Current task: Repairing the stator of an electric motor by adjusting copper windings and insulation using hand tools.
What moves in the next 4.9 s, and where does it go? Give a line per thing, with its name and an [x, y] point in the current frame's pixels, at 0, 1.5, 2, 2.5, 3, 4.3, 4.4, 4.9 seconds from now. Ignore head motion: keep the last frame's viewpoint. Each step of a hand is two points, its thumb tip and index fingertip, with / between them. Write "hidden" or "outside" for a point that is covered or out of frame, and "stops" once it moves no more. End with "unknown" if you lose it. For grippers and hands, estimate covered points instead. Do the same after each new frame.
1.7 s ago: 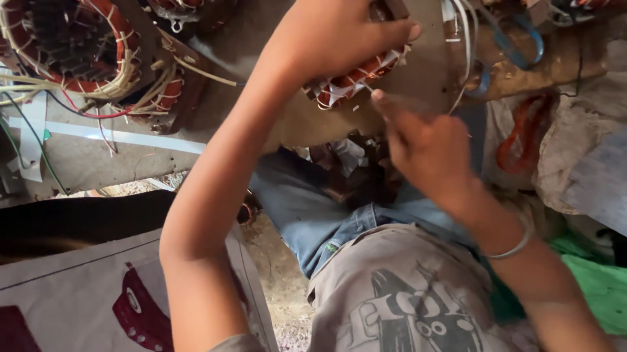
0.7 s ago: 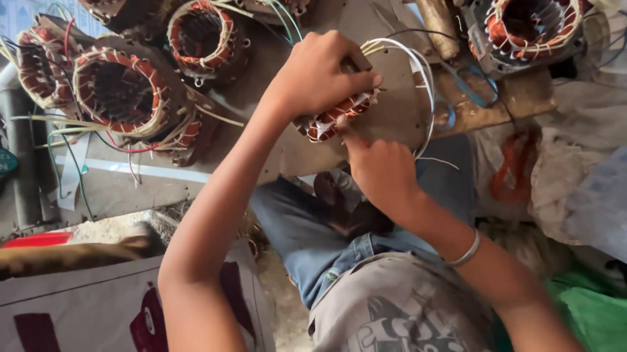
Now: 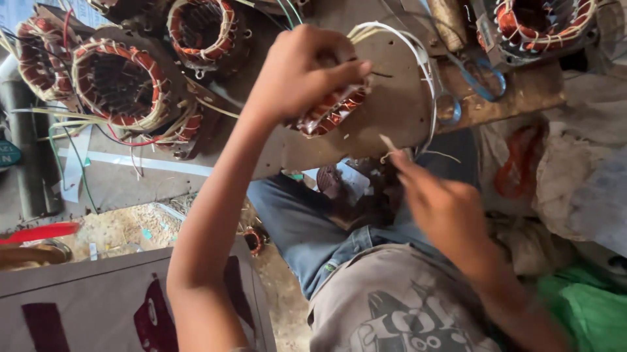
copper-wound motor stator with lead wires: [331, 94] [367, 98] [371, 100] [361, 101] [360, 95] [356, 97] [356, 97] [350, 92]
left hand: [363, 70]/[349, 62] [400, 91]/[387, 72] [403, 93]/[388, 74] [388, 85]/[378, 75] [385, 80]/[375, 67] [389, 90]/[375, 72] [390, 88]/[376, 73] [380, 78]/[369, 76]
right hand: [404, 182]/[398, 151] [403, 165]/[389, 137] [406, 163]/[386, 138] [386, 171]/[370, 140] [374, 164]/[372, 158] [389, 162]/[374, 139] [388, 163]/[371, 137] [372, 166]/[357, 134]

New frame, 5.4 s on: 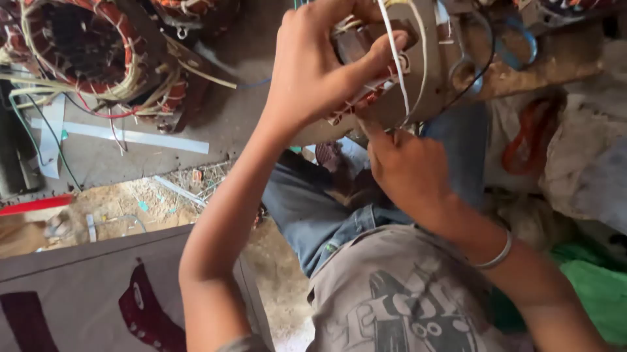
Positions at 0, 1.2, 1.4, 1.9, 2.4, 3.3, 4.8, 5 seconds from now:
copper-wound motor stator with lead wires: [360, 57] [348, 60] [345, 57] [339, 54] [348, 50] [344, 53] [336, 69] [338, 67]
small red-handled knife: hidden hidden hidden hidden hidden hidden [432, 212] [414, 183]
left hand: [401, 34]/[381, 21] [385, 46]/[369, 22] [387, 40]/[370, 19] [375, 31]/[358, 17] [385, 29]/[371, 25] [366, 35]/[352, 18] [341, 87]/[299, 43] [312, 102]/[303, 39]
right hand: [375, 142]/[359, 103] [382, 134]/[367, 108] [380, 133]/[361, 110] [353, 128]/[337, 101] [360, 136]/[347, 104] [379, 131]/[357, 105] [406, 226]/[392, 188] [403, 171]/[394, 140]

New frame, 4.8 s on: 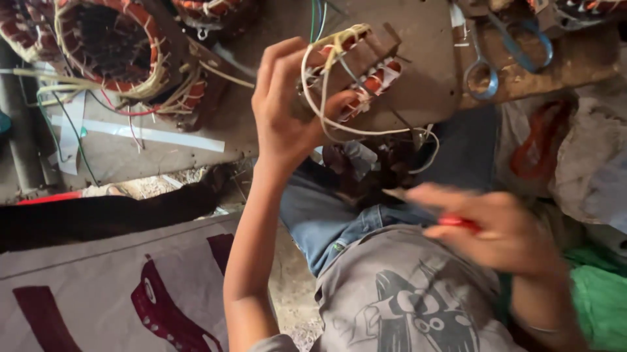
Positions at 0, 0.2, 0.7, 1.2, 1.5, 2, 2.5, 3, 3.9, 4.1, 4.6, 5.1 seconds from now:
copper-wound motor stator with lead wires: [350, 74] [353, 73] [362, 70] [355, 71] [357, 69] [354, 67] [350, 67] [350, 54] [364, 63] [360, 66] [358, 67] [365, 66]
small red-handled knife: [441, 215] [423, 187] [386, 127] [400, 139] [401, 140] [391, 131] [381, 121] [370, 111] [389, 141] hidden hidden hidden
left hand: [354, 92]/[315, 49] [327, 106]/[322, 46] [386, 71]/[381, 12] [389, 68]/[372, 26] [391, 67]/[370, 24] [383, 60]/[367, 33] [381, 53]/[367, 32] [376, 50]/[362, 17] [403, 56]/[374, 21] [403, 55]/[370, 23] [391, 57]/[369, 34] unknown
right hand: [414, 228]/[401, 191] [412, 175]/[403, 145] [405, 163]/[399, 126] [384, 138]/[371, 114] [386, 138]/[370, 113] [369, 144]/[352, 109] [365, 132]/[364, 123] [381, 147]/[372, 108] [377, 142]/[362, 118] [371, 142]/[354, 118] [353, 143]/[342, 117] [360, 138]/[345, 118]

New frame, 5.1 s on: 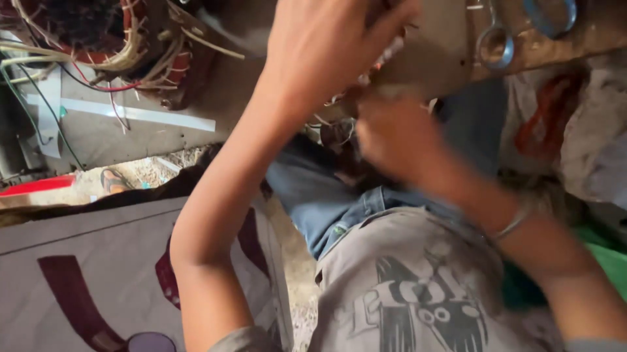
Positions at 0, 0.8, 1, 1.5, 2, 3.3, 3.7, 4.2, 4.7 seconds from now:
copper-wound motor stator with lead wires: [370, 35] [386, 31] [386, 31] [364, 19] [356, 9] [364, 18] [363, 19] [356, 19] [352, 12]
small red-handled knife: hidden [420, 128] hidden hidden hidden [393, 96] [389, 91] [383, 85] [378, 78]
right hand: [363, 118]/[347, 96] [406, 121]/[386, 87] [404, 117]/[383, 87] [375, 104]/[358, 72] [366, 88]/[352, 63] [395, 102]/[379, 75] [384, 119]/[363, 75] [371, 105]/[348, 71] [397, 122]/[380, 80]

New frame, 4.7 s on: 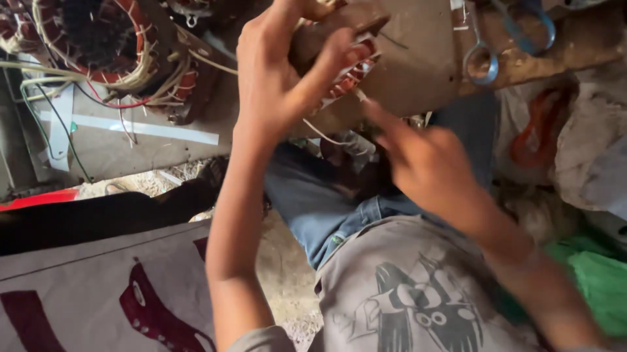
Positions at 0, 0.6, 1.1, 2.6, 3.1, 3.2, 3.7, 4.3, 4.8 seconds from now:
copper-wound motor stator with lead wires: [335, 44] [374, 70] [393, 66] [372, 66] [385, 70] [387, 66] [400, 66] [397, 64] [380, 74]
small red-handled knife: [364, 100] [399, 127] [443, 137] hidden hidden [394, 122] [424, 135] hidden hidden
left hand: [353, 41]/[320, 25] [400, 42]/[367, 27] [434, 56]/[392, 34] [372, 56]/[354, 46] [429, 51]/[405, 21] [429, 49]/[405, 31] [434, 66]/[408, 44] [435, 61]/[410, 45] [424, 50]/[402, 48]
right hand: [385, 140]/[366, 102] [412, 146]/[396, 113] [425, 136]/[403, 115] [390, 133]/[386, 109] [395, 142]/[388, 107] [406, 162]/[400, 124] [414, 137]/[395, 109] [418, 136]/[392, 109] [392, 143]/[375, 101]

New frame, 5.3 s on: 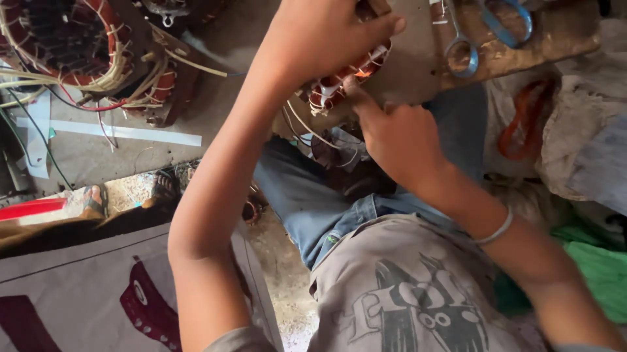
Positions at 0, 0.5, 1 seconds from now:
copper-wound motor stator with lead wires: [353, 57] [368, 51] [352, 52]
small red-handled knife: hidden [375, 117] [361, 88]
left hand: [397, 21]/[374, 10] [404, 30]/[379, 25] [400, 23]/[377, 21]
right hand: [365, 119]/[355, 92] [376, 122]/[356, 88] [375, 129]/[366, 89]

